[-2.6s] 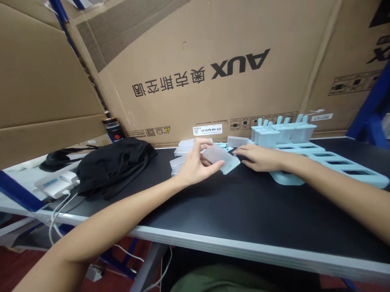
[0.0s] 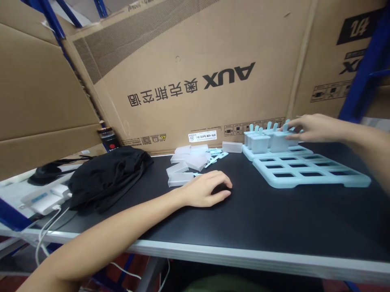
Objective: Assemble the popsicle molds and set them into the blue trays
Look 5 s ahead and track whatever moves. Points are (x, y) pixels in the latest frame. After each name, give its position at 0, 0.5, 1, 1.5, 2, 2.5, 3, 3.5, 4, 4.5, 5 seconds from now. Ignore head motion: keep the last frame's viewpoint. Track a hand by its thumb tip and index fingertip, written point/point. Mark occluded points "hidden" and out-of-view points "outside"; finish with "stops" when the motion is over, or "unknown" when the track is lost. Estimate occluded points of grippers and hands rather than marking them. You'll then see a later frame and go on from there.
translucent popsicle mold cup: (180, 179) (180, 179) (182, 180) (197, 176) (200, 178) (187, 171) (189, 171) (199, 179) (211, 176) (202, 177) (201, 174)
blue slotted mold lid: hidden hidden hidden hidden hidden hidden hidden (242, 162) (217, 175) (206, 176) (206, 172)
left hand: (229, 194)/(231, 190) (228, 194)/(231, 194) (177, 190)/(182, 172) (198, 186)/(197, 175) (202, 189)/(204, 171) (179, 163)/(174, 156) (192, 178)/(193, 167) (206, 193)/(207, 169) (224, 197)/(217, 154) (214, 183)/(215, 168) (214, 182)/(212, 165)
right hand: (285, 138)/(283, 132) (291, 145)/(284, 138) (293, 137)/(291, 136) (240, 152)/(241, 154) (231, 164)/(225, 158) (229, 165)/(219, 155) (229, 160)/(228, 160) (243, 164)/(243, 159) (219, 174)/(224, 179) (206, 172)/(213, 184) (204, 167)/(211, 178)

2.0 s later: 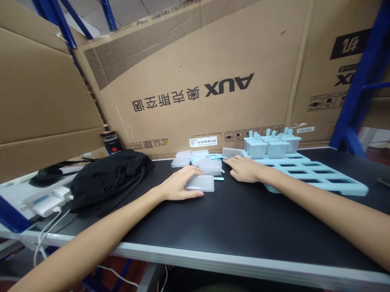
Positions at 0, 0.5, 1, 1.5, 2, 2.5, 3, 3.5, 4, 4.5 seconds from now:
translucent popsicle mold cup: (200, 183) (187, 175) (190, 176) (199, 184) (211, 182) (202, 182) stops
blue slotted mold lid: hidden hidden hidden (244, 168) (220, 181) (207, 181) (206, 178) stops
left hand: (202, 194)/(204, 176) (179, 168)/(175, 160) (192, 183)/(193, 172) (206, 198)/(207, 174) (224, 202)/(217, 160) (213, 188)/(215, 174) (213, 188)/(212, 170) (212, 193)/(212, 170) (211, 187)/(211, 173) (211, 187)/(213, 174)
right hand: (231, 170)/(225, 163) (229, 171)/(219, 160) (229, 166)/(228, 166) (243, 170)/(243, 166) (219, 180)/(224, 184) (206, 178)/(213, 189) (204, 173)/(211, 184) (204, 172)/(210, 191) (207, 178)/(212, 192) (223, 181)/(223, 181)

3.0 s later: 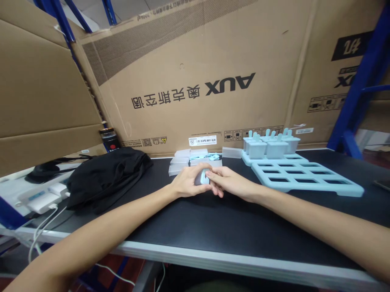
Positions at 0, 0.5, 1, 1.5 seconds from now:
right hand: (204, 172)/(210, 183) (204, 172)/(209, 190) (206, 177)/(211, 191) (222, 180)/(222, 181)

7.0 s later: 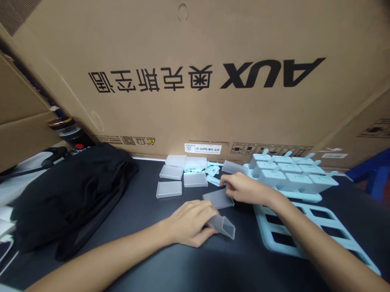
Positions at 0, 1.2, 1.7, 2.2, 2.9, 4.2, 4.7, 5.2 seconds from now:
translucent popsicle mold cup: (222, 225) (218, 224) (208, 216) (209, 228) (208, 227) (219, 222) (231, 230) (278, 201)
blue slotted mold lid: hidden (213, 170) (215, 214) (212, 225) (213, 224) (226, 217) (238, 226) (293, 195)
blue popsicle stick: hidden (223, 185) (223, 185) (223, 185) (217, 183) (236, 194) (243, 224) (302, 191)
left hand: (213, 228)/(218, 218) (227, 252)/(226, 218) (215, 239)/(215, 201) (212, 238)/(215, 221) (213, 225)/(210, 220) (223, 231)/(222, 217) (229, 245)/(228, 219) (215, 221)/(222, 210)
right hand: (231, 190)/(223, 189) (222, 170)/(219, 174) (217, 206)/(221, 207) (216, 212)/(224, 230) (219, 182)/(220, 183) (234, 199)/(232, 193) (244, 234)/(229, 219) (297, 205)/(292, 191)

